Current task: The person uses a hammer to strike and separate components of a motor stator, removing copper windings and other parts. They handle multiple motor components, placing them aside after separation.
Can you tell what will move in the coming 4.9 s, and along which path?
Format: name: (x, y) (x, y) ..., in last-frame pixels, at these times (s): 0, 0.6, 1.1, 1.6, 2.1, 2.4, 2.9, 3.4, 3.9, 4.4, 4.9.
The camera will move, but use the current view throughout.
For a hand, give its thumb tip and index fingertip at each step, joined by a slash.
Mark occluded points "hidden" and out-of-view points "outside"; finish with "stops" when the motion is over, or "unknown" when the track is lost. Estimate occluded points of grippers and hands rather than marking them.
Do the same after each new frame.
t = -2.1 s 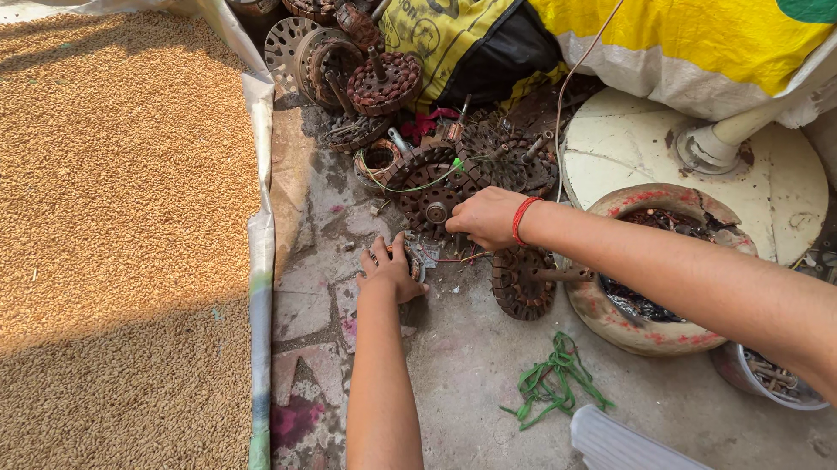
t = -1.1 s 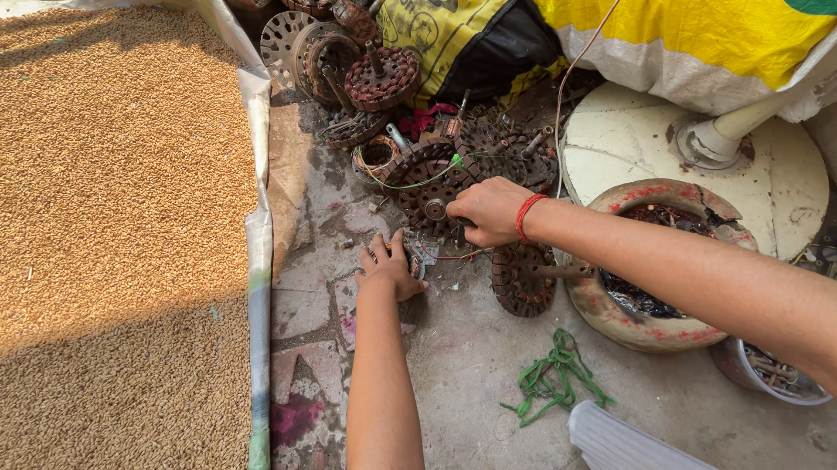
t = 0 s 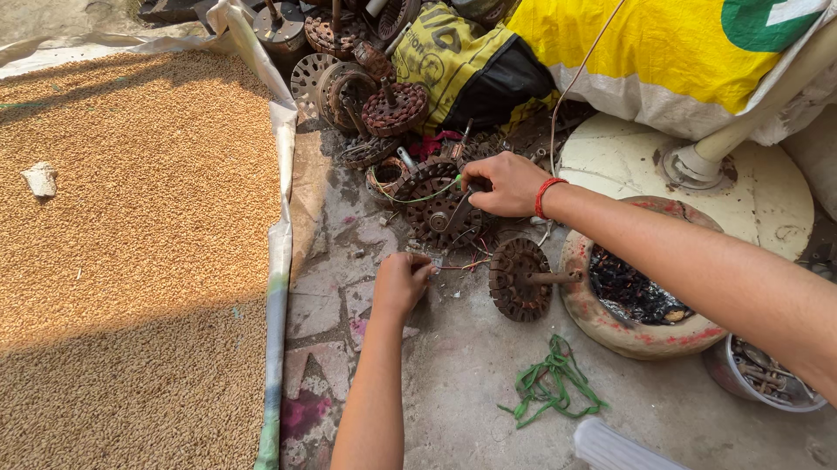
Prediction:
flat iron bar used as a hammer: (459, 210) (480, 210) (468, 208) (429, 245) (425, 253) (426, 246) (427, 246) (428, 241) (434, 244) (445, 231) (424, 261)
left hand: (435, 268)/(429, 260) (433, 251)/(422, 254) (431, 238)/(429, 213) (386, 287)/(383, 262) (408, 298)/(393, 257) (405, 299)/(396, 265) (407, 299)/(401, 257) (410, 290)/(408, 267) (410, 275)/(409, 258) (414, 284)/(403, 260) (414, 288)/(405, 256)
right hand: (476, 199)/(468, 189) (495, 203)/(486, 194) (480, 206)/(471, 196) (438, 240)/(428, 230) (433, 258)/(427, 245) (438, 252)/(429, 240) (436, 253)/(431, 238) (443, 246)/(445, 241) (452, 247)/(452, 243) (443, 233)/(447, 218) (432, 259)/(436, 254)

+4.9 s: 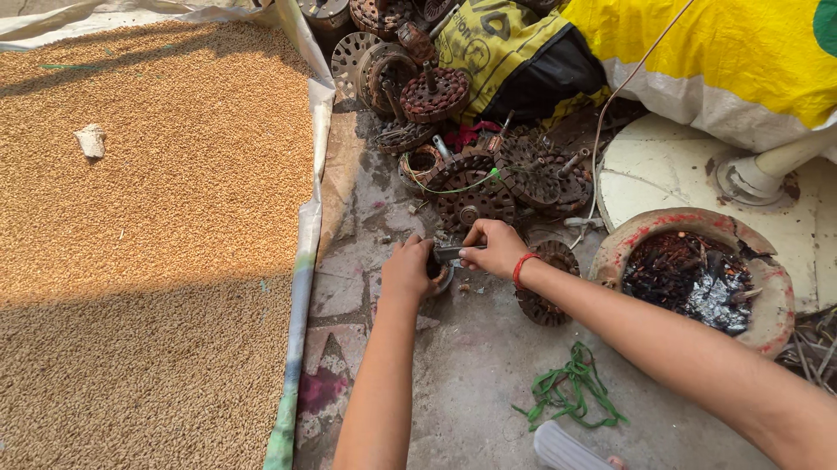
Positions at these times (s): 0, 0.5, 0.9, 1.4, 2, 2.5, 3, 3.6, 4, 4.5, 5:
flat iron bar used as a hammer: (452, 253) (458, 260) (467, 265) (467, 235) (473, 221) (459, 248) (471, 195) (468, 252) (468, 244) (469, 187) (483, 193)
right hand: (461, 252)/(465, 247) (467, 266)/(475, 260) (473, 271)/(485, 267) (479, 241)/(484, 232) (481, 237)/(486, 227) (473, 255)/(488, 247) (487, 210)/(492, 208) (486, 258)/(500, 251) (481, 248)/(497, 244) (487, 207)/(495, 210) (491, 215)/(492, 215)

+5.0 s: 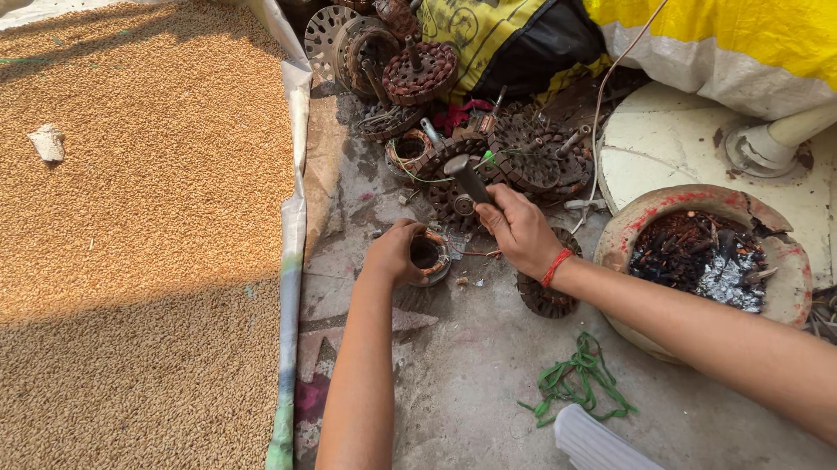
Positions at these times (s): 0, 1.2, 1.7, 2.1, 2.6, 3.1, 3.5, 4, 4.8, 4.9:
flat iron bar used as a hammer: (471, 183) (458, 232) (459, 245) (456, 253) (451, 256) (443, 259) (450, 279) (440, 258) stops
left hand: (422, 285)/(423, 226) (422, 284)/(425, 225) (423, 283)/(425, 228) (423, 284)/(424, 228) (439, 290)/(432, 230) (427, 292)/(431, 225) stops
right hand: (480, 207)/(481, 206) (477, 246)/(485, 240) (477, 255)/(491, 252) (478, 262)/(490, 254) (467, 268)/(479, 266) (460, 268)/(470, 264) (467, 287)/(478, 283) (466, 277)/(469, 266) (464, 266)/(474, 263) (462, 270)/(472, 262)

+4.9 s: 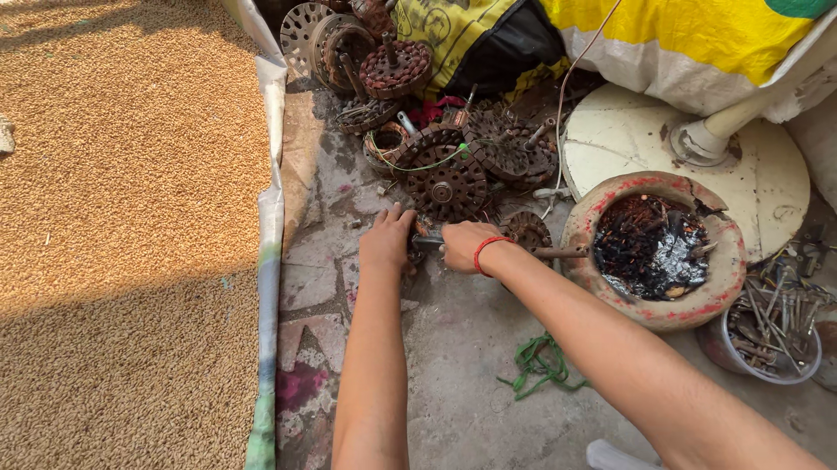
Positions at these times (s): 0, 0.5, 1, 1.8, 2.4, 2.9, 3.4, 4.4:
flat iron bar used as a hammer: (429, 242) (455, 202) (440, 230) (443, 229) (431, 210) (449, 207) (439, 238) (433, 218)
right hand: (448, 252)/(456, 245) (465, 224)/(467, 215) (446, 248)/(453, 240) (449, 252)/(460, 254) (442, 230)/(451, 238) (455, 237)/(458, 249) (448, 256)/(462, 265) (448, 239)/(458, 252)

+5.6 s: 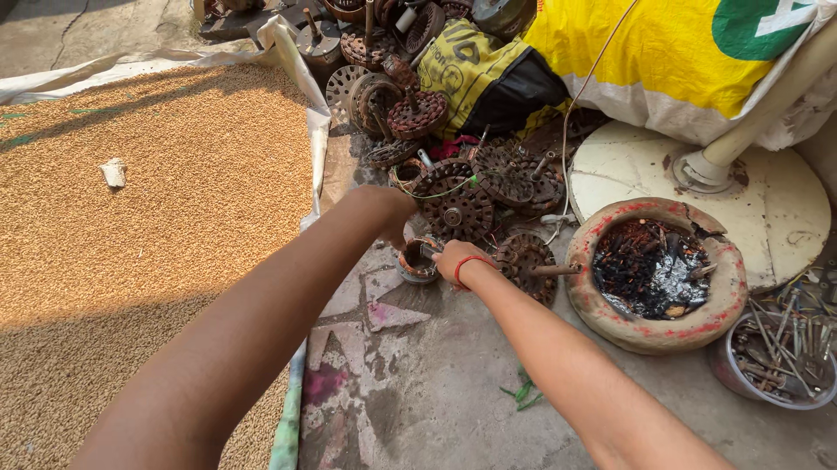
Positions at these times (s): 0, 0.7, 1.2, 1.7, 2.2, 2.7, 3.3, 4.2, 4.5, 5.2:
flat iron bar used as a hammer: (430, 252) (426, 259) (437, 244) (436, 229) (450, 211) (435, 262) (437, 215) (455, 208) (447, 248) (439, 267)
left hand: (396, 253)/(397, 226) (403, 280)/(420, 231) (404, 267)/(415, 238) (402, 274)/(413, 240) (405, 273)/(417, 231) stops
right hand: (434, 256)/(450, 270) (432, 271)/(446, 272) (441, 257)/(450, 262) (442, 245)/(454, 252) (450, 233)/(454, 234) (441, 274)/(456, 282) (443, 234)/(457, 249) (454, 232)/(463, 251) (453, 259)/(470, 273) (437, 280)/(460, 291)

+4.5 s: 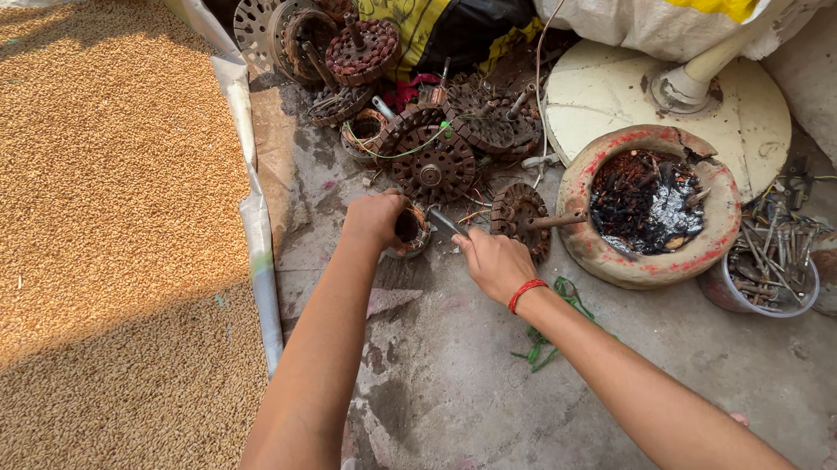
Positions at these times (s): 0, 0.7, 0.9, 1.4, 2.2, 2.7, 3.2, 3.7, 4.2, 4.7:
flat iron bar used as a hammer: (447, 225) (439, 247) (441, 188) (472, 167) (448, 193) (439, 248) (441, 245) (438, 247) (437, 242) (427, 219)
left hand: (395, 256)/(402, 209) (401, 255)/(406, 209) (401, 256)/(408, 209) (402, 256)/(407, 210) (400, 257)/(407, 206) (401, 257)/(405, 206) (401, 256)/(407, 207) (397, 250)/(404, 211) (403, 233)/(426, 202) (410, 249)/(395, 201)
right hand: (459, 237)/(477, 249) (441, 262)/(467, 268) (457, 211)/(474, 225) (474, 202)/(477, 221) (459, 221)/(471, 232) (448, 268)/(465, 275) (457, 262)/(471, 266) (449, 270)/(462, 268) (458, 255)/(464, 261) (438, 229)/(449, 235)

